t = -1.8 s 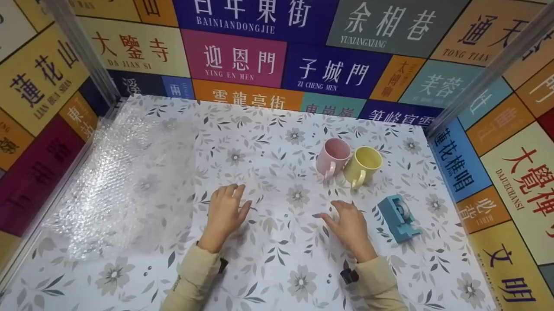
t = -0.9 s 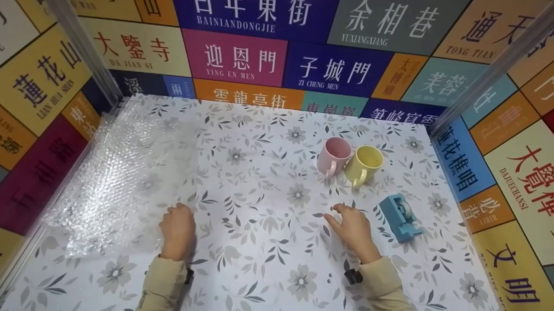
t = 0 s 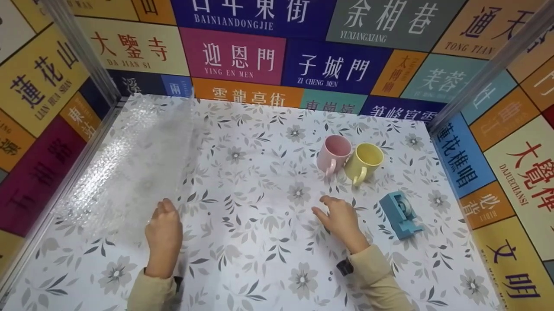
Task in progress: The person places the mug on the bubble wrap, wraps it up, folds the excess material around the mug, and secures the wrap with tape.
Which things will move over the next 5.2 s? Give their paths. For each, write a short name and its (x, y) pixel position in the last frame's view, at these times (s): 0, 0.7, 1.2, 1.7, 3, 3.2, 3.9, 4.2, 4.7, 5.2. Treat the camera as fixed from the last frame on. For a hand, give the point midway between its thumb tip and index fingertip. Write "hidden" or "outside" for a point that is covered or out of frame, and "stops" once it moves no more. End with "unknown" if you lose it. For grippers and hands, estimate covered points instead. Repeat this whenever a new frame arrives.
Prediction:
clear bubble wrap sheet: (134, 166) (194, 165) (223, 166) (233, 166) (258, 196) (258, 197) (259, 204) (260, 208) (259, 212) (259, 215)
left hand: (171, 201) (192, 205) (202, 213) (204, 214) (206, 229) (206, 233) (210, 246) (212, 250) (211, 251) (207, 236)
right hand: (322, 201) (325, 201) (335, 189) (318, 145) (328, 238) (326, 244) (331, 256) (334, 260) (329, 266) (333, 251)

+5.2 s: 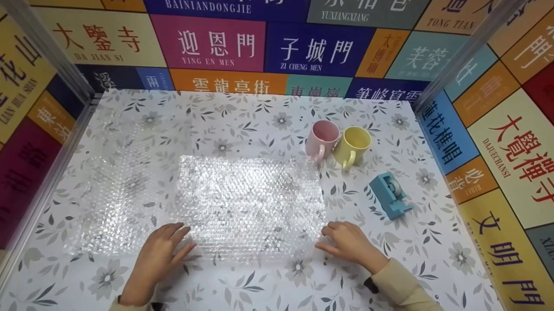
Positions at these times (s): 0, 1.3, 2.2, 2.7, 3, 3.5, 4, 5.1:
clear bubble wrap sheet: (249, 206) (251, 209) (272, 213) stops
left hand: (198, 232) (179, 227) (202, 230) (200, 223) (201, 220) (197, 218) (197, 220) (201, 222)
right hand: (326, 237) (329, 212) (352, 222) (356, 193) (359, 167) (353, 156) (355, 154) (364, 160)

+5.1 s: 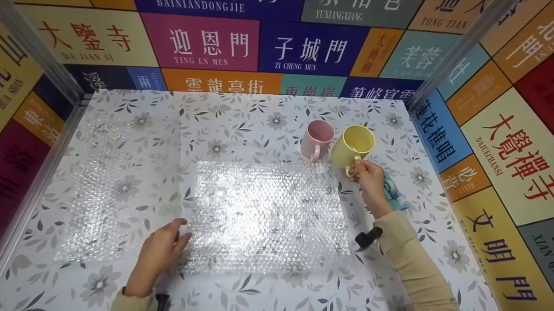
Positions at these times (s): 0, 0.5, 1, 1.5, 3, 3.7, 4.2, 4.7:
yellow mug: (352, 148) (335, 159) (304, 174) (280, 189) (266, 203) (270, 191) stops
right hand: (359, 160) (347, 175) (321, 188) (303, 199) (289, 207) (328, 185) (338, 182) (339, 177)

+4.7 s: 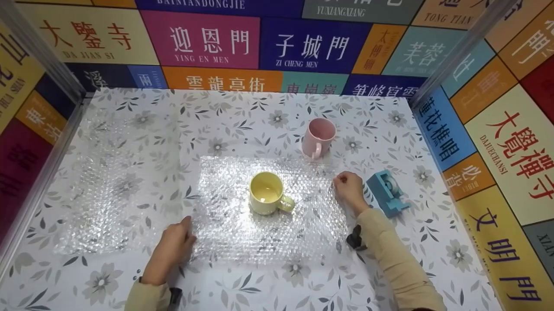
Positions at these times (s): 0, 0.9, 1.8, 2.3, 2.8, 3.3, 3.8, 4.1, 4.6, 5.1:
yellow mug: (267, 193) (267, 193) (267, 193) (267, 193) (267, 193) (267, 193) (267, 193) (267, 193) (267, 193) (269, 179)
left hand: (200, 227) (199, 221) (202, 214) (205, 212) stops
right hand: (341, 176) (336, 167) (323, 153) (312, 153) (293, 168) (288, 180) (284, 172) (284, 171) (285, 172) (288, 172)

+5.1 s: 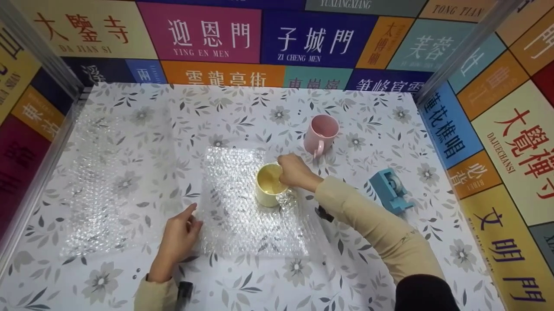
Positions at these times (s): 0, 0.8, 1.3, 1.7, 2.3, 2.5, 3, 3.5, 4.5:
clear bubble wrap sheet: (264, 203) (269, 201) (274, 199) stops
left hand: (204, 208) (232, 181) (254, 160) (261, 156) (269, 160) (273, 163) (264, 174) stops

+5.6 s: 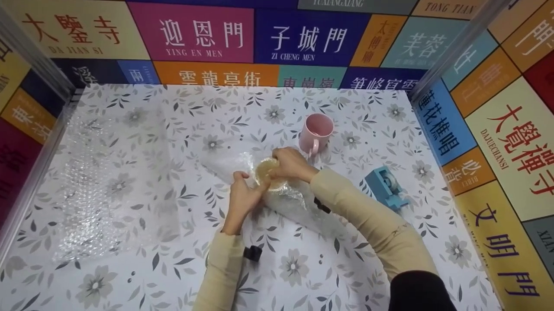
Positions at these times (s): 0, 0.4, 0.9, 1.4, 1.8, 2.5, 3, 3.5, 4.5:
left hand: (264, 174) (264, 176) (264, 178) (269, 181) (277, 185) stops
right hand: (278, 165) (277, 165) (288, 165) (301, 176) (301, 175) (301, 174) (300, 174) (317, 177) (349, 222)

